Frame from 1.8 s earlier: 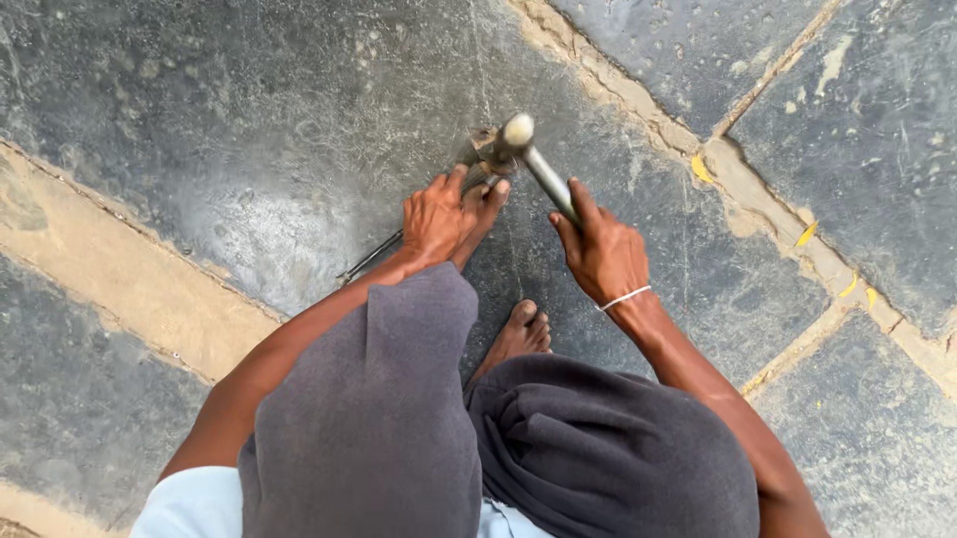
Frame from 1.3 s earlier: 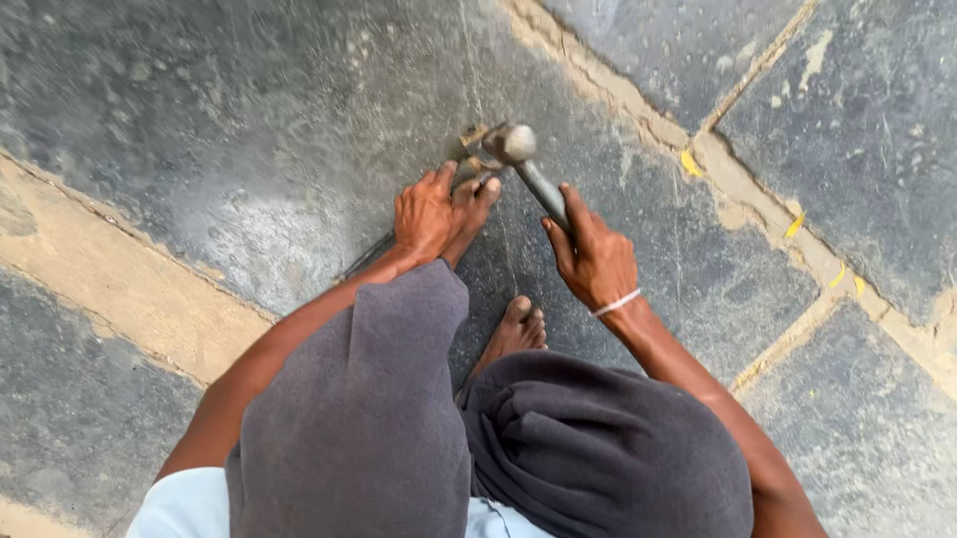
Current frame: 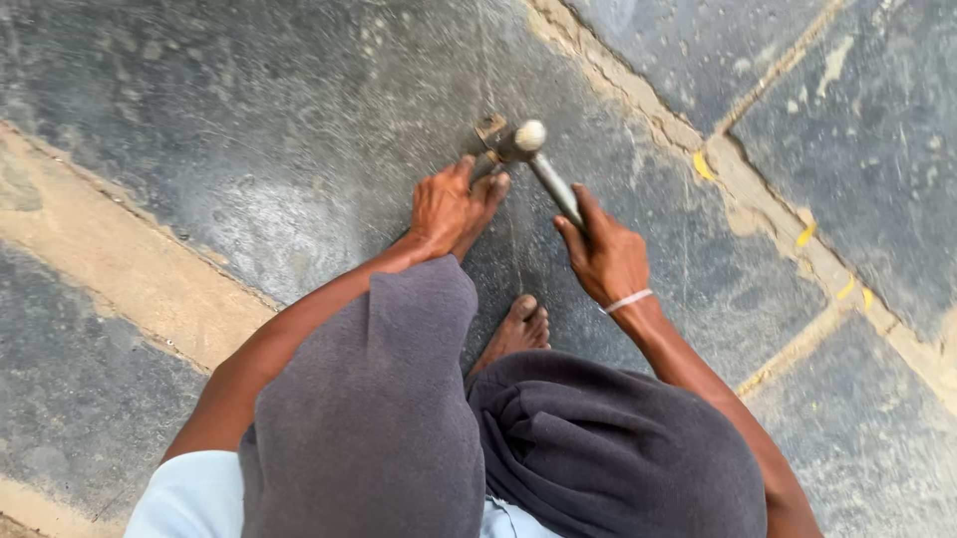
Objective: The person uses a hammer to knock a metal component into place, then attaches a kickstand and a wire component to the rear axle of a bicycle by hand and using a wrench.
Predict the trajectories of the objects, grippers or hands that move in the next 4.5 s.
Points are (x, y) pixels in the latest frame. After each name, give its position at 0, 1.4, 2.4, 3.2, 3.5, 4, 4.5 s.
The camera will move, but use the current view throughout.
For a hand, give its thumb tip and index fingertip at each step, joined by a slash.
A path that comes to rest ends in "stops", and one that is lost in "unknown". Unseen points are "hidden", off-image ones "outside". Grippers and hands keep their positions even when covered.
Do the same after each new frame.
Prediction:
steel hammer: (550, 178) (623, 256) (582, 199) (574, 185) (562, 180) (578, 172) (594, 150)
left hand: (499, 178)/(467, 168) (493, 179)/(468, 162) (496, 181)/(468, 167) (490, 180)/(474, 156) (489, 179)/(473, 159) (492, 175)/(475, 159) (492, 169)/(471, 149)
right hand: (557, 219)/(575, 179) (579, 224)/(588, 184) (579, 222)/(593, 199) (573, 229)/(592, 196) (567, 226)/(586, 191) (589, 219)/(608, 181) (591, 195)/(607, 180)

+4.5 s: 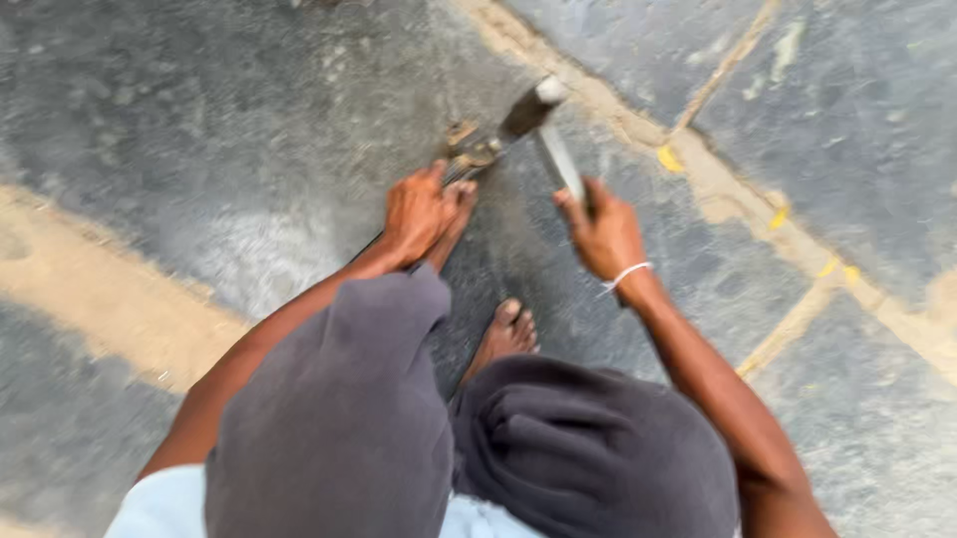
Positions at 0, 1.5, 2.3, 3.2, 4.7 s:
steel hammer: (558, 154) (602, 166) (728, 177) (564, 183) (578, 172)
right hand: (558, 198)/(574, 182) (588, 209)/(596, 212) (637, 238)/(653, 198) (565, 222)/(586, 188) (572, 221)/(594, 189)

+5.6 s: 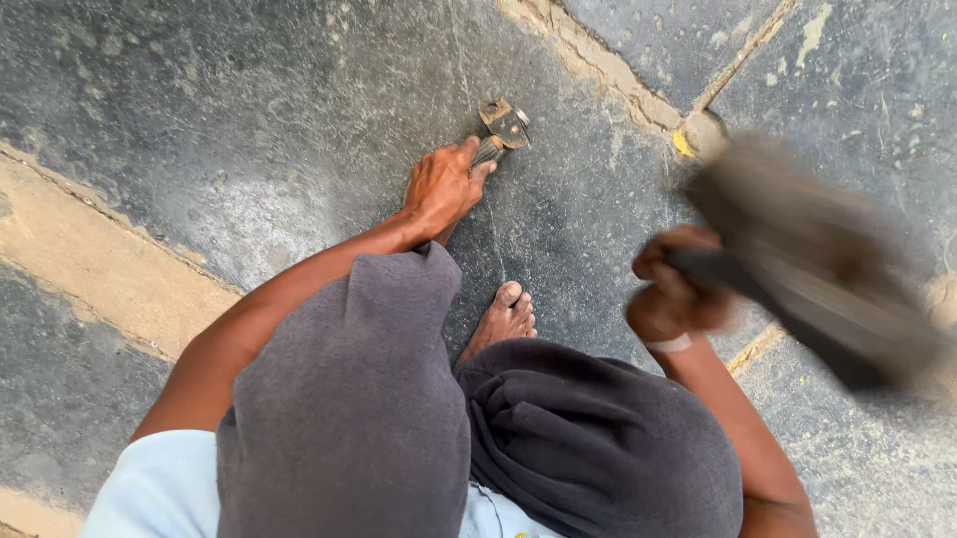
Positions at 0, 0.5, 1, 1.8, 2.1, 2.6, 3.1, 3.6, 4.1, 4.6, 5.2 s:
steel hammer: (755, 272) (631, 172) (607, 184) (603, 187) (603, 187) (603, 187) (603, 187) (603, 187) (603, 187) (605, 181) (613, 148)
bicycle kickstand with spring: (473, 164) (465, 127) (469, 71) (528, 125) (466, 69) (446, 59) (537, 127) (552, 127) (565, 117) (492, 85) (483, 86)
chrome socket: (520, 118) (520, 118) (520, 118) (520, 118) (520, 118) (520, 118) (255, 176) (382, 122) (524, 61) stops
left hand: (490, 167)/(477, 145) (496, 130)/(485, 121) (506, 64)/(514, 83) outside/(562, 14) outside outside (259, 140)/(209, 109) (497, 75)/(523, 66) (558, 88)/(554, 93) (509, 84)/(506, 98) (507, 89)/(513, 82)
right hand: (651, 248)/(671, 221) (610, 203)/(614, 207) (600, 184)/(611, 178) (537, 198)/(518, 201) (473, 175)/(445, 188) (452, 162)/(426, 178) (527, 198)/(517, 222) (548, 198)/(554, 200) (532, 208)/(538, 195) (581, 217)/(614, 207) (585, 187)/(595, 207)

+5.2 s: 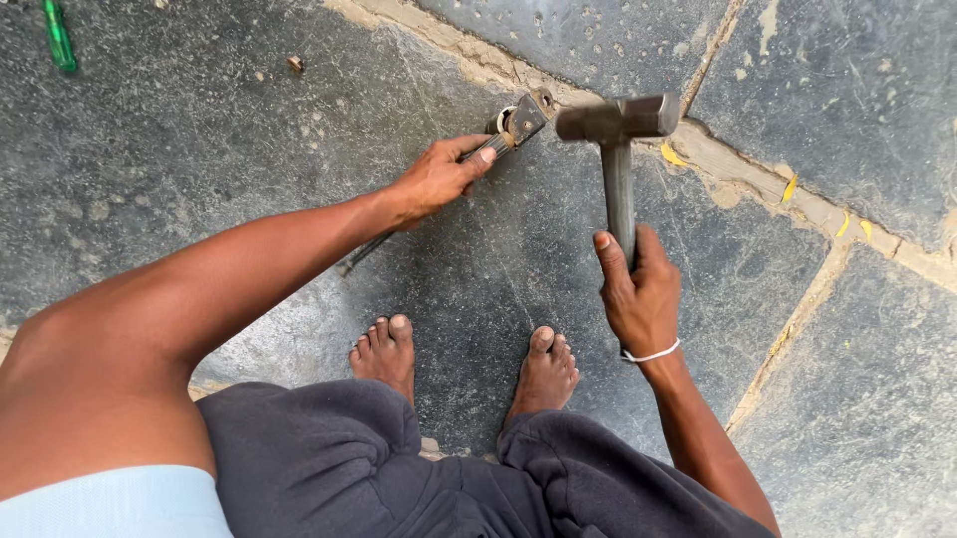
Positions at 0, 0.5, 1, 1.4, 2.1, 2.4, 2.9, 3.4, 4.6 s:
steel hammer: (618, 191) (573, 159) (932, 264) (629, 54) (640, 222) stops
bicycle kickstand with spring: (471, 157) (471, 158) (471, 152) (486, 175) (474, 150) (480, 145) (495, 135) (539, 160) (587, 209)
chrome socket: (504, 121) (504, 121) (504, 121) (504, 121) (504, 121) (485, 201) (583, 144) hidden (572, 148)
left hand: (497, 156)/(498, 144) (491, 151)/(481, 164) (494, 151)/(482, 166) (515, 194)/(501, 191) (494, 137)/(481, 168) (497, 152)/(481, 136) (506, 148)/(493, 127) (536, 165)/(540, 145) (600, 209)/(593, 211)
right hand: (602, 237)/(614, 251) (565, 197)/(591, 171) (779, 273)/(778, 224) (614, 155)/(634, 170) (555, 248)/(588, 210) (496, 224)/(495, 187) (567, 165)/(608, 128) (623, 208)/(634, 174) (708, 205)/(710, 193)

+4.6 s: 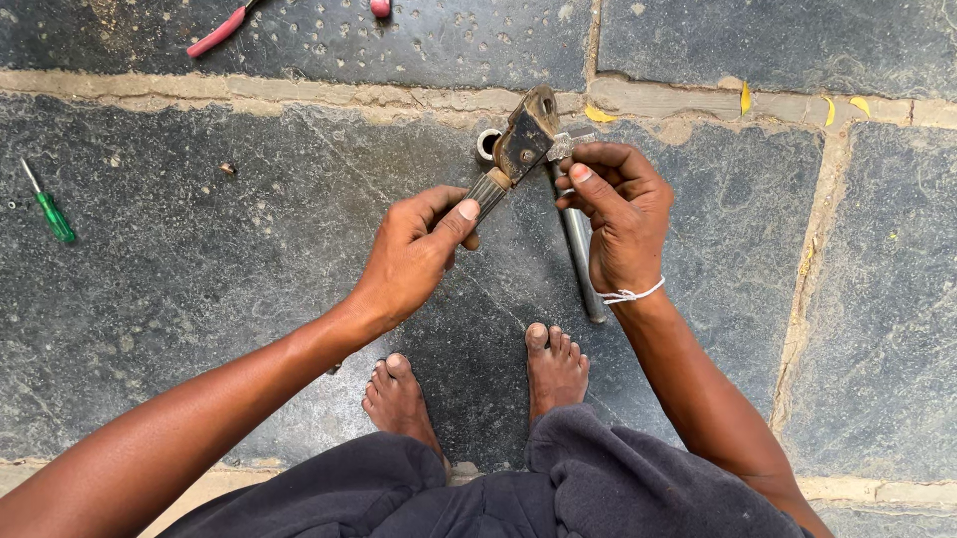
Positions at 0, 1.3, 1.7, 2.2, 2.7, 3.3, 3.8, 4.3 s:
steel hammer: (573, 221) (568, 206) (574, 168) (559, 181) (575, 194) (572, 196) (567, 203) (553, 197)
bicycle kickstand with spring: (468, 212) (462, 185) (460, 183) (454, 182) (463, 185) (465, 189) stops
left hand: (473, 210)/(482, 211) (483, 168)/(486, 168) (480, 168)/(489, 172) (478, 164)/(480, 165) (481, 178)/(480, 177) stops
right hand: (577, 167)/(580, 154) (562, 248)/(572, 274) (574, 243)/(597, 229) (564, 247)/(588, 208) (572, 260)/(597, 225) (572, 256)/(600, 215) (569, 259)/(597, 218) (565, 254)/(588, 214)

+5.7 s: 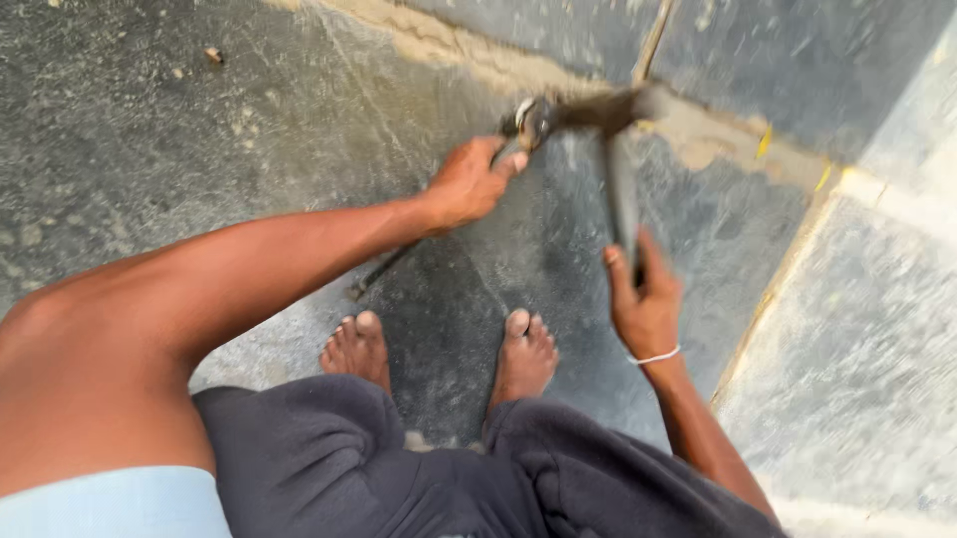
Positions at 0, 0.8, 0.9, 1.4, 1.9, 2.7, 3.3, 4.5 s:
steel hammer: (619, 182) (607, 209) (607, 208) (607, 209) (610, 195) (618, 188) (599, 149) (653, 147)
bicycle kickstand with spring: (495, 164) (510, 162) (510, 162) (490, 157) (464, 135) (493, 127) stops
chrome socket: (519, 120) (519, 120) (519, 120) (519, 120) (530, 110) stops
left hand: (525, 150)/(515, 155) (518, 96)/(540, 175) (514, 96)/(539, 175) (498, 104)/(503, 153) (488, 123)/(473, 143) (526, 118)/(525, 115) (518, 128)/(519, 118) (524, 126)/(524, 118)
right hand: (613, 245)/(628, 224) (578, 256)/(582, 246) (579, 256)/(583, 249) (585, 215)/(612, 197) (527, 124)/(552, 101) (607, 220)/(597, 239) (585, 189)/(612, 162) (636, 189)/(639, 194)

